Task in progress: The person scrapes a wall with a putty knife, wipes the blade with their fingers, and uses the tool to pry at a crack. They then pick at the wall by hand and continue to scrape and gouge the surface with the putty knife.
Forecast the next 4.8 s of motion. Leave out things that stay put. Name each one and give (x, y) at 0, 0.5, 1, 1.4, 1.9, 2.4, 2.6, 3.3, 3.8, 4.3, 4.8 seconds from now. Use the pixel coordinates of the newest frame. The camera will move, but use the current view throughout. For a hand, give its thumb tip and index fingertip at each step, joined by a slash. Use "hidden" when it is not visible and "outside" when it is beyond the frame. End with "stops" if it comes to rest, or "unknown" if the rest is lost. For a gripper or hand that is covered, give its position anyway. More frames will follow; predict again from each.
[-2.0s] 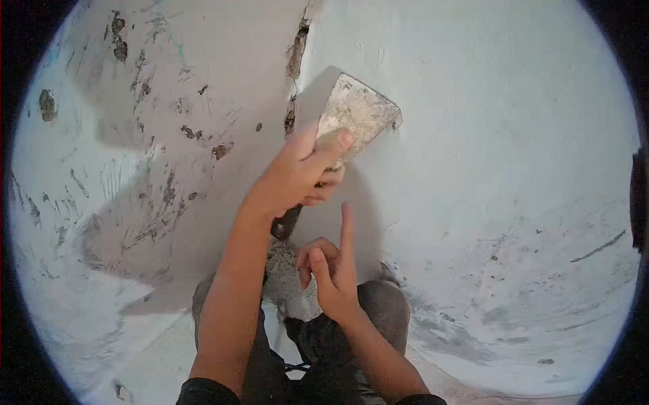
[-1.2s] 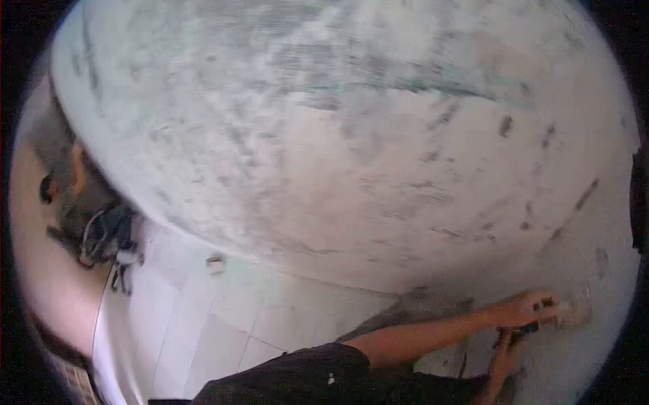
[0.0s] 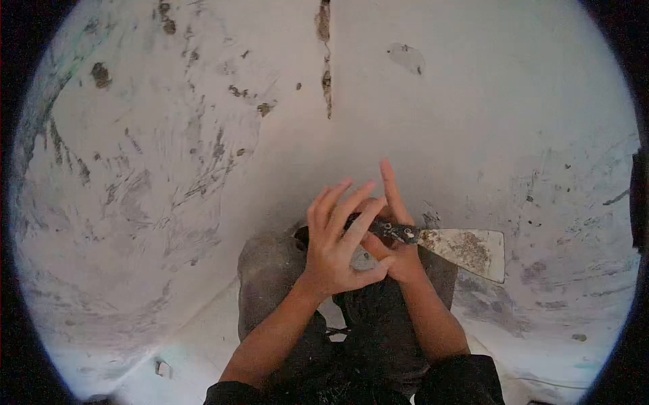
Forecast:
putty knife with black handle: (424, 239) (424, 247) (422, 245) (426, 250) (416, 206) (402, 214) stops
left hand: (391, 254)/(380, 200) (393, 264)/(372, 194) (389, 261)/(375, 198) (380, 254)/(368, 199) (344, 230)/(339, 196) (346, 246)/(348, 223) (346, 245)/(349, 225) (347, 242)/(348, 227) (345, 243)/(348, 228) (347, 247)/(350, 225) (349, 235)/(350, 208)
right hand: (359, 230)/(386, 166) (351, 246)/(372, 169) (353, 237)/(372, 170) (355, 236)/(372, 173) (394, 247)/(339, 212) (388, 259)/(331, 233) (386, 261)/(337, 230) unknown

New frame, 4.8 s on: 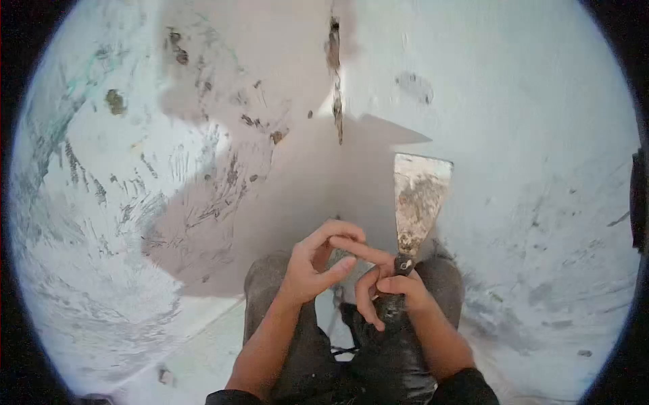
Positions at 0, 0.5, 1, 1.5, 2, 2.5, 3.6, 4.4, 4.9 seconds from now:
putty knife with black handle: (409, 245) (378, 204) (410, 177) (408, 167) (409, 165) (402, 157) (427, 229) (331, 129) (275, 126)
left hand: (355, 265)/(357, 238) (371, 227)/(369, 213) (385, 135)/(370, 113) (411, 161)/(380, 102) (411, 155)/(386, 104) (403, 146)/(370, 102) (396, 193)/(395, 188) (366, 182)/(375, 187) (362, 180)/(373, 189)
right hand: (382, 278)/(345, 243) (360, 245)/(384, 205) (412, 234)/(432, 192) (411, 221)/(427, 185) (409, 206)/(422, 176) (402, 208)/(417, 176) (497, 250)/(469, 216) (372, 8)/(354, 23) (237, 13)/(286, 64)

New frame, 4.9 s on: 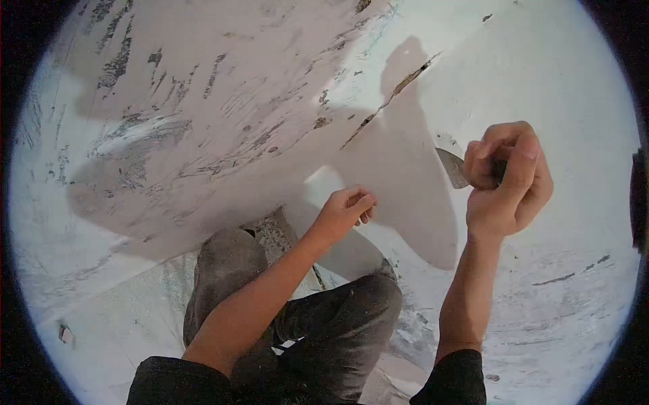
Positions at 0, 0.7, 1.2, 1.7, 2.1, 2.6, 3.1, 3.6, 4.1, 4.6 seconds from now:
putty knife with black handle: (469, 172) (488, 164) (483, 168) (473, 161) (482, 165) (491, 165) (471, 171) (476, 161) (465, 157) (468, 153)
right hand: (543, 146)/(495, 144) (550, 119)/(532, 99) (561, 130)/(544, 103) (536, 104)/(518, 93) (539, 110)/(523, 97) (542, 118)/(529, 104) (544, 143)/(534, 125) (551, 129)/(540, 107) (533, 114)/(525, 97) (530, 98)/(516, 88)

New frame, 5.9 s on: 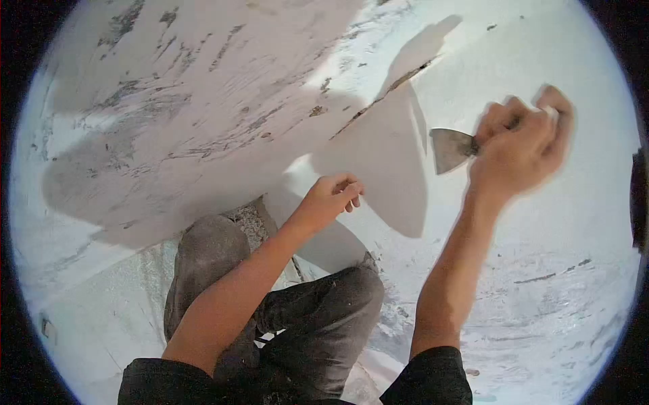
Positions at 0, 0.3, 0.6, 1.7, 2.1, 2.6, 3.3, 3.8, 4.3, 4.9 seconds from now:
putty knife with black handle: (474, 145) (474, 167) (473, 172) (475, 174) (485, 164) (495, 160) (472, 160) (465, 164) (470, 166) (486, 158)
right hand: (534, 102)/(523, 90) (556, 165)/(550, 148) (554, 183)/(548, 165) (548, 174)/(547, 151) (545, 117)/(531, 95) (546, 112)/(538, 108) (528, 106)/(519, 105) (517, 102)/(509, 104) (516, 103)/(507, 108) (551, 110)/(537, 109)

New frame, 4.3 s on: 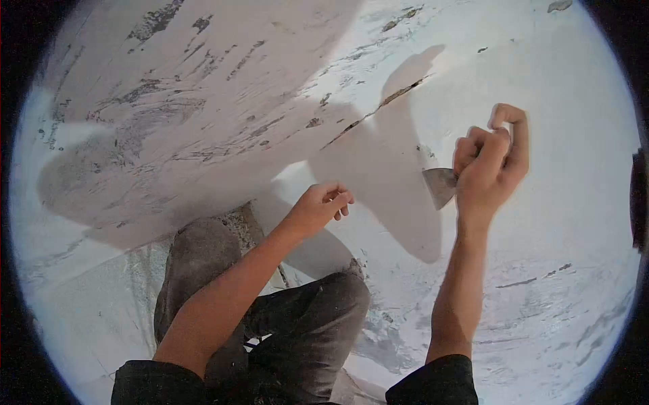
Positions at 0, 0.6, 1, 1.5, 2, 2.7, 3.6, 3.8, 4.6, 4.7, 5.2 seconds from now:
putty knife with black handle: (454, 179) (469, 172) (463, 171) (446, 166) (442, 164) (347, 259) hidden hidden (322, 242) (322, 242) (316, 242)
left hand: (350, 197)/(350, 205) (352, 196)/(352, 206) (352, 196)/(352, 205) (353, 198)/(352, 206) (353, 198)/(350, 206) (345, 186)/(346, 187) (413, 210)/(436, 190) (418, 214)/(440, 189) (447, 206)/(445, 174) (446, 208)/(446, 174) (463, 215)/(456, 179)
right hand: (499, 125)/(490, 129) (529, 131)/(517, 130) (524, 136)/(516, 129) (502, 120)/(493, 117) (497, 119)/(493, 116) (364, 244)/(362, 240) (300, 234)/(310, 220) (293, 231)/(307, 216) (319, 235)/(331, 220) (318, 235)/(330, 220) (314, 235)/(323, 219)

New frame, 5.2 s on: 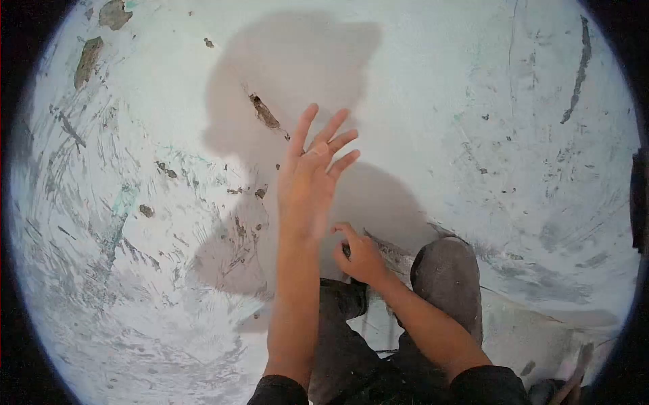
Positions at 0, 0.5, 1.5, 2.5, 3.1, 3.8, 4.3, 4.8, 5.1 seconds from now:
left hand: (326, 143)/(319, 109) (323, 140)/(314, 107) (305, 128)/(314, 103) (305, 147)/(326, 118) (310, 145)/(332, 118) (301, 139)/(332, 105) (304, 138)/(322, 111) (298, 138)/(320, 107) (285, 185)/(303, 157)

